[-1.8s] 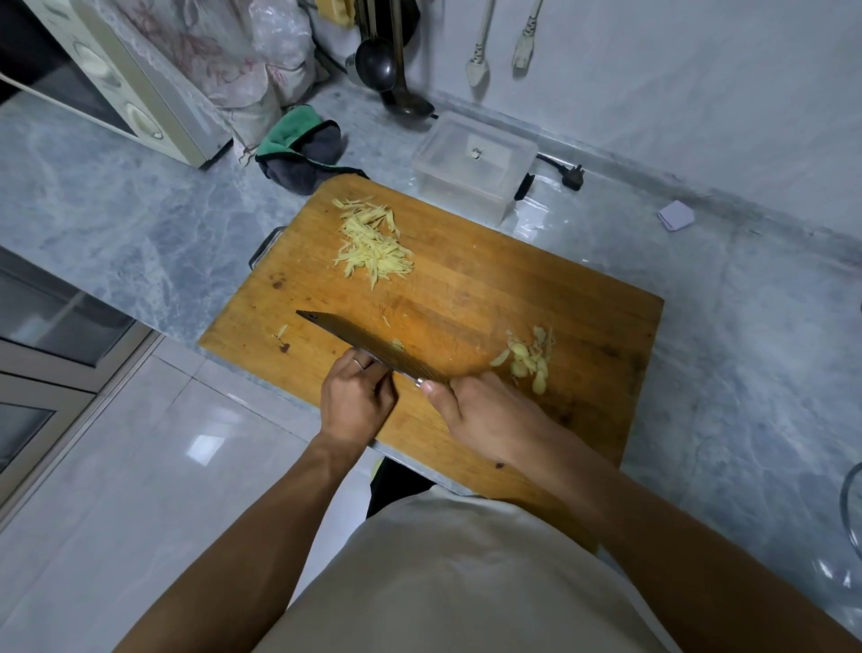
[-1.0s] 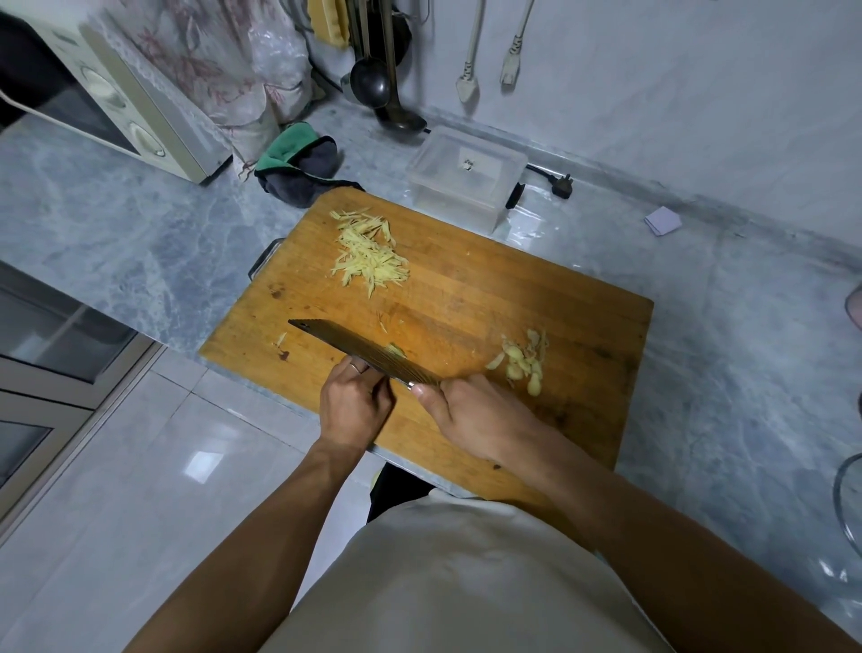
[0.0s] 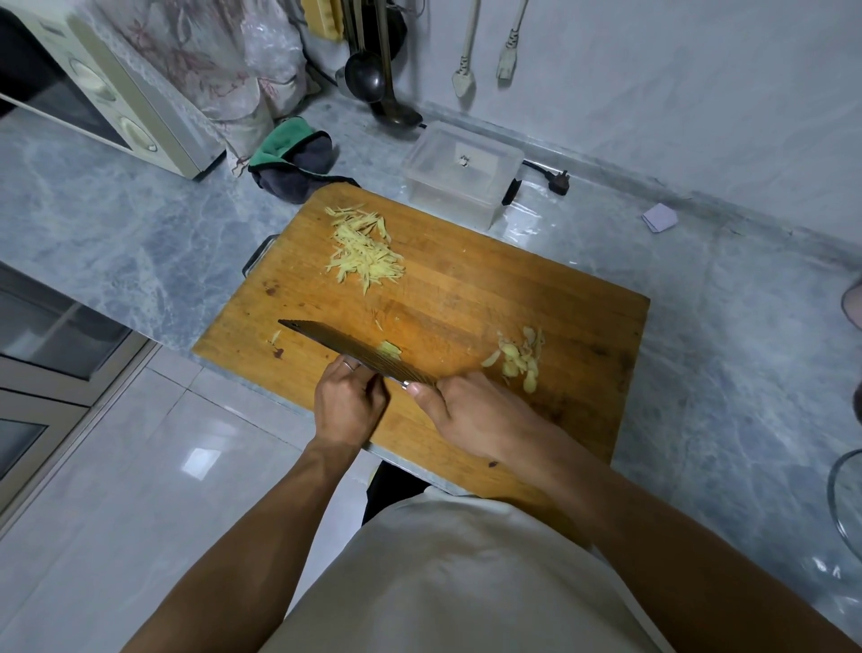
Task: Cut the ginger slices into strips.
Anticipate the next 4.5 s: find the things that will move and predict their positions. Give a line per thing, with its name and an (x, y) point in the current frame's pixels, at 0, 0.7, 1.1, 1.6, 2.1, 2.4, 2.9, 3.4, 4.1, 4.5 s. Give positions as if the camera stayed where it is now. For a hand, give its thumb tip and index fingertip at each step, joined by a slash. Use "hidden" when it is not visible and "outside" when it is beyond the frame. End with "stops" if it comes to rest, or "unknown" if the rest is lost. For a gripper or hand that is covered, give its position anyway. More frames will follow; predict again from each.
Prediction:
left hand: (370, 379)/(376, 375) (370, 382)/(373, 381) (369, 379)/(375, 377) (368, 387)/(375, 377) (367, 383)/(377, 371) (367, 386)/(375, 374) (367, 385)/(377, 369) (366, 391)/(377, 371) stops

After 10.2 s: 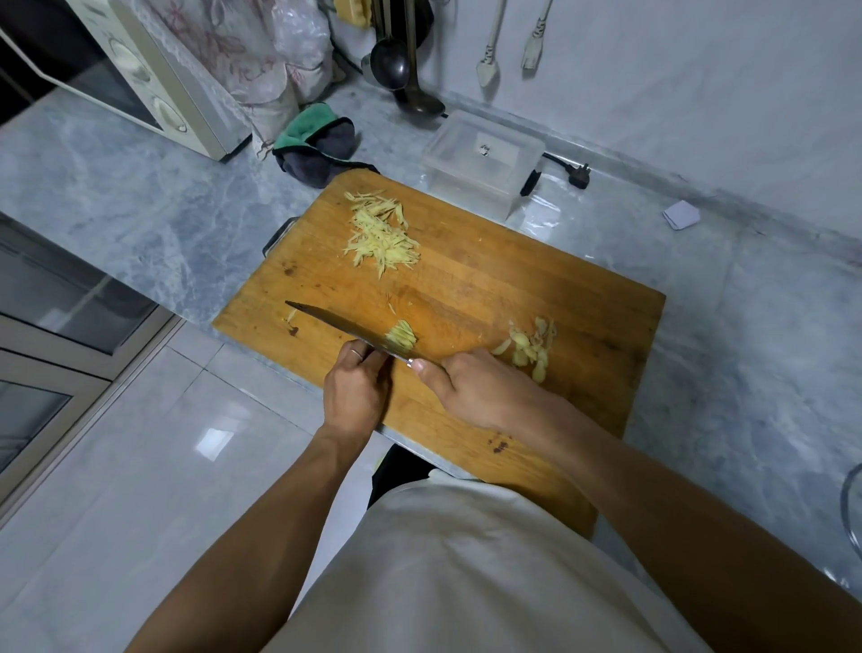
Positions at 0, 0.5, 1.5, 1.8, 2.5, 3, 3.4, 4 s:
left hand: (371, 375)/(387, 356) (369, 376)/(386, 356) (375, 362)/(386, 355) (383, 365)/(386, 365) (385, 372)/(388, 368) (382, 371)/(387, 375) stops

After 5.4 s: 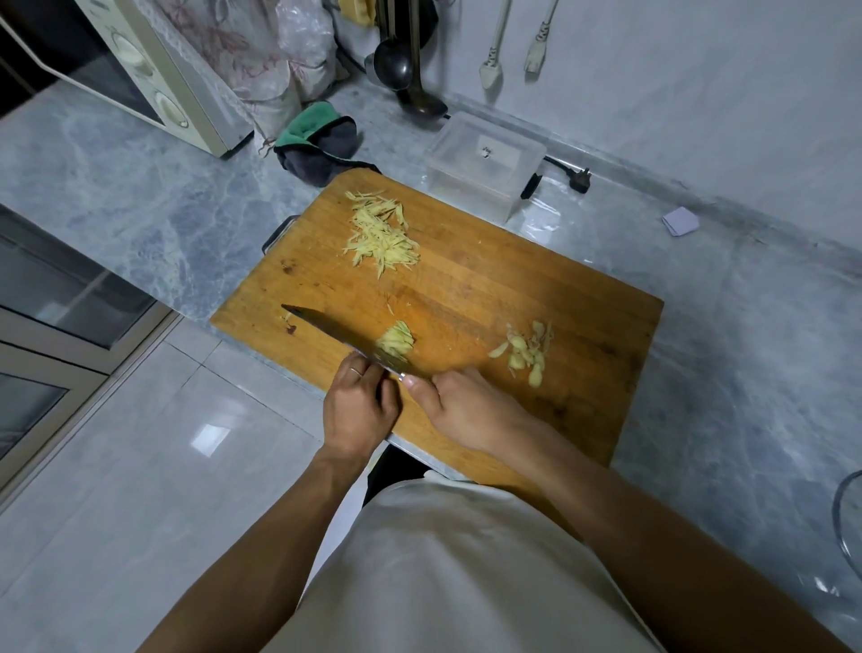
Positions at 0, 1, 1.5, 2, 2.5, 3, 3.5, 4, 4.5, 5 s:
cleaver with striped black blade: (368, 350) (410, 333) (393, 370) (404, 361) (450, 293) (442, 289) (425, 244) (418, 229) (379, 274) (393, 268)
small stack of ginger slices: (395, 342) (397, 349) (400, 346) (402, 342) (405, 339) (406, 333) (371, 248) hidden hidden hidden
left hand: (380, 378)/(382, 381) (322, 322)/(330, 309) (405, 327)/(404, 330) (396, 305)/(396, 310) (388, 334)/(396, 332) (404, 344)/(405, 336) (374, 252)/(373, 252) (352, 237)/(365, 227) (349, 252)/(385, 247) (350, 241)/(382, 245)
right hand: (404, 372)/(438, 413) (439, 368)/(476, 370) (426, 407)/(464, 381) (436, 395)/(472, 369) (480, 331)/(514, 361) (474, 331)/(512, 364) (456, 285)/(488, 328) (448, 272)/(473, 312) (388, 302)/(423, 299) (404, 292)/(434, 283)

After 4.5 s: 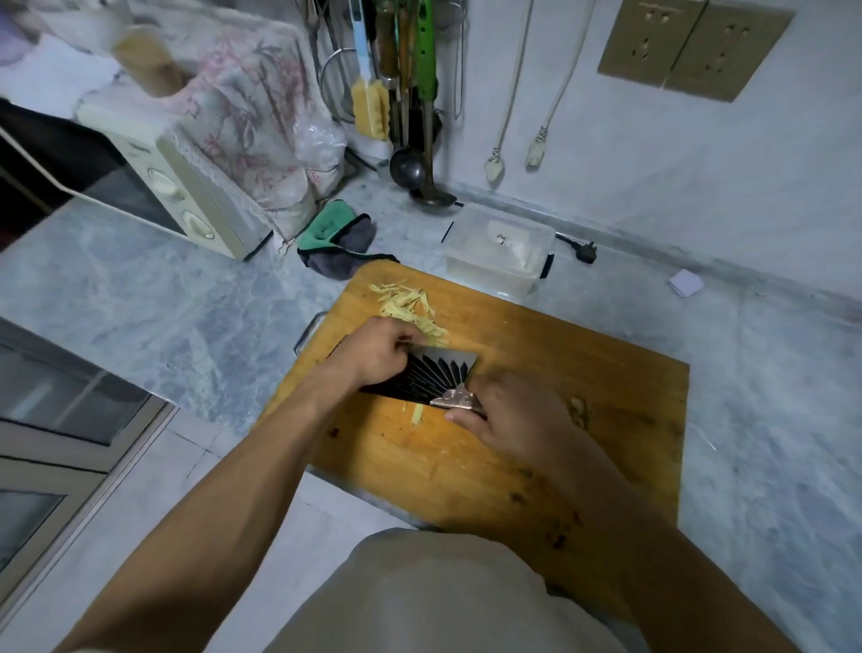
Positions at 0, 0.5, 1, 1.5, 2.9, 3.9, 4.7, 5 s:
cleaver with striped black blade: (428, 377) (441, 369) (445, 347) (463, 336) (471, 315) (453, 329) (475, 337) (482, 339)
left hand: (391, 353)/(423, 343) (394, 344)/(424, 345) (371, 348)/(384, 330) (417, 406)/(421, 404) (406, 311)/(406, 310) (354, 363)/(355, 354) (440, 406)/(434, 349) (436, 350)/(430, 307)
right hand: (443, 407)/(471, 395) (458, 396)/(479, 377) (479, 378)/(500, 414) (498, 376)/(509, 427) (501, 354)/(502, 399) (486, 368)/(498, 416) (507, 379)/(520, 426) (512, 384)/(528, 428)

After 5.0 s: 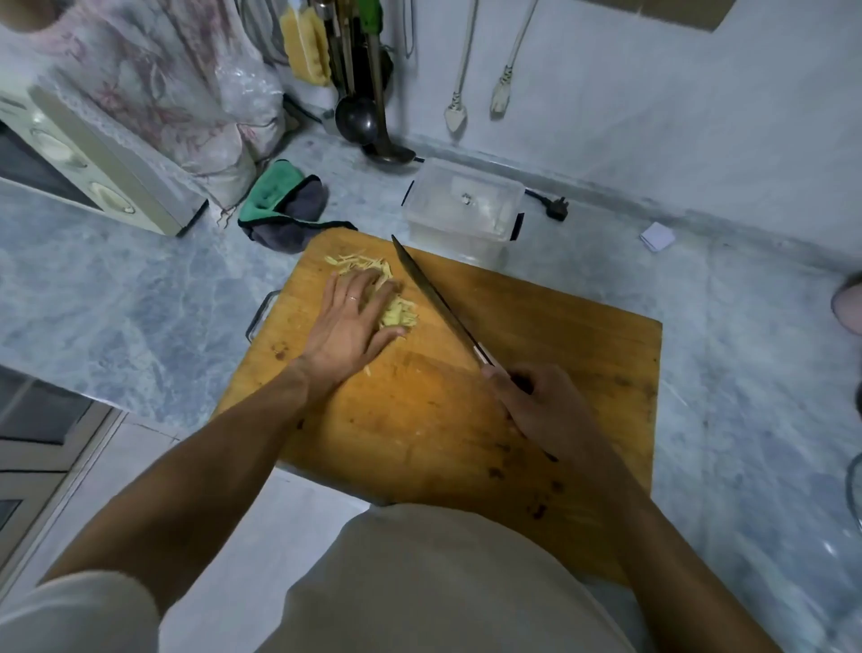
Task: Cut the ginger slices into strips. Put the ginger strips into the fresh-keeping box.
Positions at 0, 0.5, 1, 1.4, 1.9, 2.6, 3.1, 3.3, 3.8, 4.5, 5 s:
cleaver with striped black blade: (451, 315) (438, 324) (375, 413) (385, 331) (388, 335) (400, 345) (405, 344) (415, 345) (487, 346) (469, 373) (469, 373)
left hand: (403, 327)/(394, 280) (359, 315)/(353, 295) (300, 394)/(283, 396) (311, 330)/(303, 326) (310, 331)/(305, 325) (363, 364)/(381, 342) (346, 304)/(365, 296) (350, 277)/(354, 271) (379, 345)/(394, 338) (347, 374)/(365, 376) (403, 201)/(397, 214)
right hand: (485, 363)/(504, 407) (478, 358)/(488, 406) (424, 417)/(461, 432) (436, 329)/(457, 322) (441, 324)/(457, 320) (459, 353)/(454, 325) (468, 349)/(456, 317) (457, 357)/(460, 338) (503, 371)/(488, 409) (495, 410)/(505, 433) (514, 272)/(517, 295)

